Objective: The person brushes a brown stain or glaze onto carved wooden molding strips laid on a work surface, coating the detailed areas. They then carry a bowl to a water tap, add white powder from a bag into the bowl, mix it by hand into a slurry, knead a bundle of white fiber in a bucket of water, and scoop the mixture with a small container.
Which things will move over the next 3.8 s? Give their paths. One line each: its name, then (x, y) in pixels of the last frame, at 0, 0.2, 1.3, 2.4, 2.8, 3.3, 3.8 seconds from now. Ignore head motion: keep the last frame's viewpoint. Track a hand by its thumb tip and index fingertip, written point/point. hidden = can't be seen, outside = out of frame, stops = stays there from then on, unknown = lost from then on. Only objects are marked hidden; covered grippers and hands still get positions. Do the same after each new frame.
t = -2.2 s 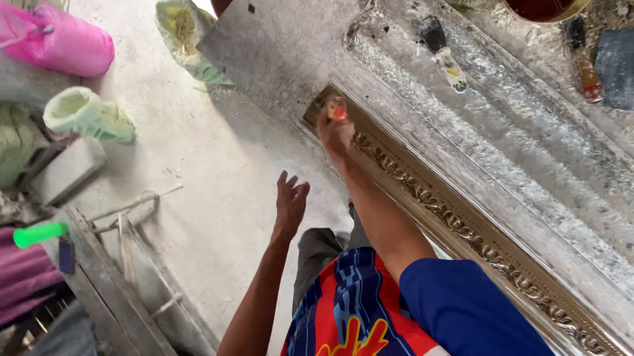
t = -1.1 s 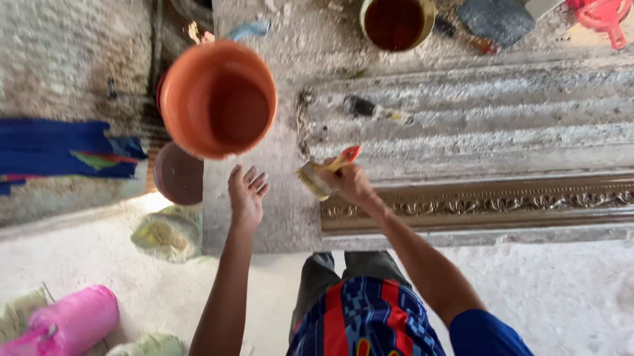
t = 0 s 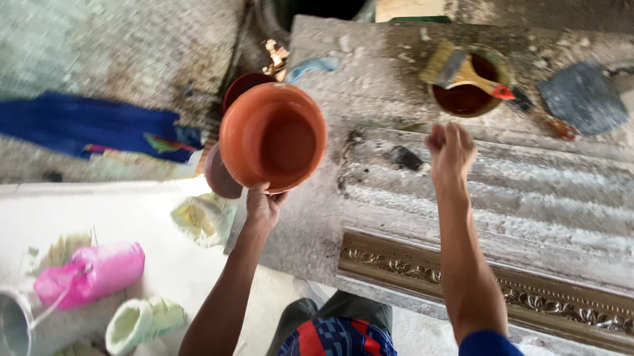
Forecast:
orange plastic bowl: (272, 137) (241, 161) (188, 233) (214, 219) (211, 196) (218, 177) (216, 179)
left hand: (266, 180)/(267, 172) (232, 209)/(236, 204) (166, 260)/(174, 255) (191, 241)/(197, 235) (189, 220)/(192, 217) (195, 201)/(197, 195) (192, 206)/(195, 201)
right hand: (452, 119)/(448, 127) (401, 208)/(395, 208) (258, 143)/(262, 149) (266, 134)/(281, 141) (266, 120)/(270, 138) (264, 117)/(267, 135) (265, 123)/(270, 141)

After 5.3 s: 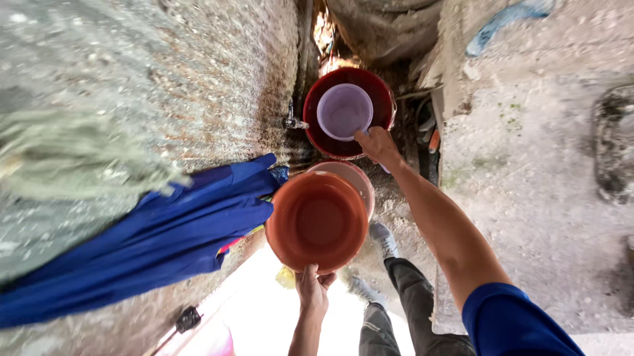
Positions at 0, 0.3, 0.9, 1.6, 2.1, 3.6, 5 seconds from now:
orange plastic bowl: (316, 222) (321, 202) (319, 198) (319, 201) (325, 191) outside (215, 343)
lavender plastic water dipper: (345, 112) (347, 118) (349, 145) (341, 182) (368, 121) (253, 250) hidden
left hand: (314, 264)/(308, 256) (321, 238)/(312, 230) (320, 233)/(308, 222) (321, 236)/(312, 223) (322, 222)/(311, 209) outside (218, 353)/(217, 352)
right hand: (357, 133)/(366, 148) (369, 137)/(379, 151) (374, 168)/(388, 166) (365, 201)/(371, 197) (366, 161)/(372, 154) outside/(253, 339) (218, 328)/(226, 325)

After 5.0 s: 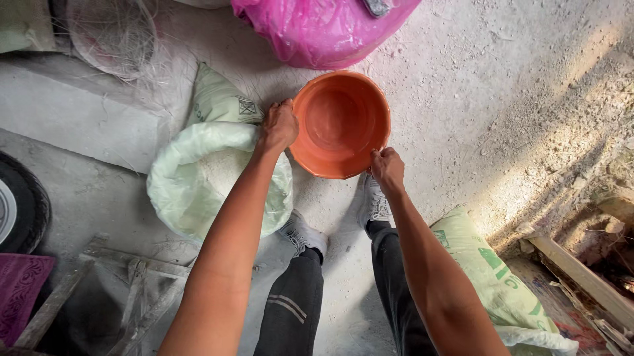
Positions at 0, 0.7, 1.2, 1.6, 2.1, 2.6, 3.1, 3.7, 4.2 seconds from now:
orange plastic bowl: (339, 125) (333, 113) stops
light green sack of white powder: (218, 173) (218, 173) (187, 152) (176, 152) (231, 131) (214, 125) (214, 138) (229, 156) (237, 137)
left hand: (301, 109)/(292, 89) (233, 215)/(199, 231) (173, 186)/(166, 173) (164, 195)/(163, 176) (261, 179)/(255, 185) (201, 163)/(200, 147) (190, 156)/(167, 170) (159, 159)/(167, 142) (178, 146)/(184, 147)
right hand: (369, 136)/(369, 150) (273, 134)/(292, 107) (168, 90)/(200, 94) (129, 86)/(153, 61) (257, 128)/(251, 131) (267, 128)/(262, 134) (252, 135)/(236, 138) (241, 163)/(245, 125) (200, 69)/(218, 75)

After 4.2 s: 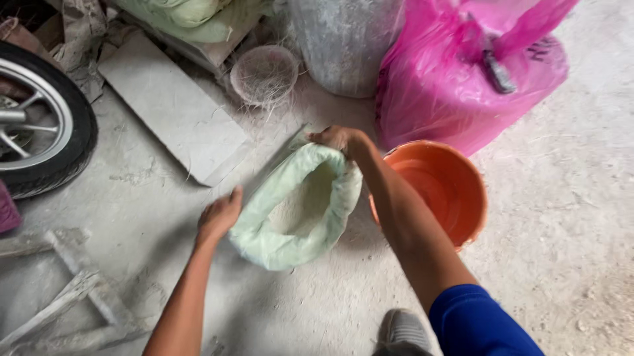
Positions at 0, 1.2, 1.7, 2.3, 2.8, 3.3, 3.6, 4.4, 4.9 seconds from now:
light green sack of white powder: (296, 206) (293, 197) (309, 194) (314, 203) (308, 201) (313, 194) (312, 195) stops
left hand: (243, 185)/(241, 195) (286, 204)/(251, 224) (286, 230)/(290, 230) (299, 243)/(296, 242) (294, 240)/(293, 239) (304, 221)/(299, 218) (304, 211)/(297, 216) (291, 221)/(288, 223) (289, 225)/(283, 230)
right hand: (306, 134)/(312, 150) (322, 227)/(333, 205) (310, 162)/(316, 153) (306, 196)/(309, 196) (297, 223)/(289, 232) (325, 174)/(311, 186) (343, 166)/(328, 170) (433, 160)/(413, 163) (420, 165)/(410, 167)

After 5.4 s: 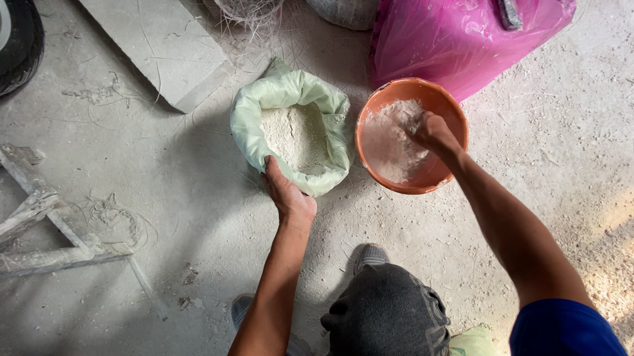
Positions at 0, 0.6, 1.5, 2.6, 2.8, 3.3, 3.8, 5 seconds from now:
left hand: (269, 160)/(266, 161) (268, 163)/(264, 167) (279, 162)/(274, 168) (250, 156)/(259, 146) (251, 157)/(263, 146) (252, 161)/(263, 153) (254, 163)/(264, 154) (281, 174)/(277, 172)
right hand: (405, 128)/(408, 127) (337, 128)/(336, 126) (298, 152)/(292, 163) (407, 97)/(388, 95) (417, 111)/(400, 106) (406, 115)/(394, 114) (409, 128)/(410, 126) (306, 161)/(302, 157)

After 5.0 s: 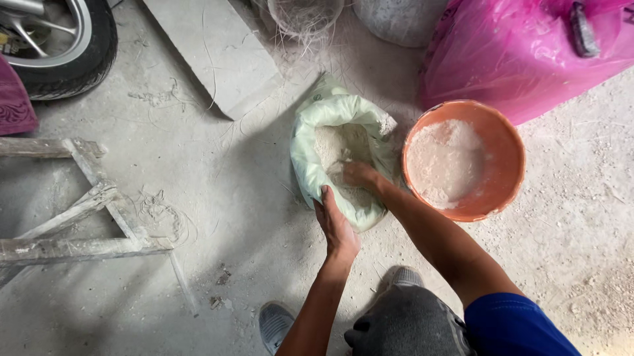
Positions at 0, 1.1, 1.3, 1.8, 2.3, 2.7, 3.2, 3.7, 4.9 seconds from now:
light green sack of white powder: (343, 157) (330, 148) (331, 149) (330, 152) (330, 154) (330, 151) (340, 157) (346, 157) (334, 151)
left hand: (324, 190)/(317, 186) (301, 166)/(300, 164) (299, 168)/(300, 166) (295, 175)/(300, 168) (294, 178)/(300, 170) (294, 171)/(296, 166) (314, 192)/(315, 181) (327, 190)/(324, 182) (301, 170)/(303, 162)
right hand: (344, 175)/(340, 170) (360, 131)/(339, 135) (384, 129)/(363, 130) (468, 136)/(451, 128) (454, 146)/(442, 146) (457, 154)/(457, 156) (309, 143)/(314, 135) (342, 191)/(334, 186) (473, 141)/(458, 130)

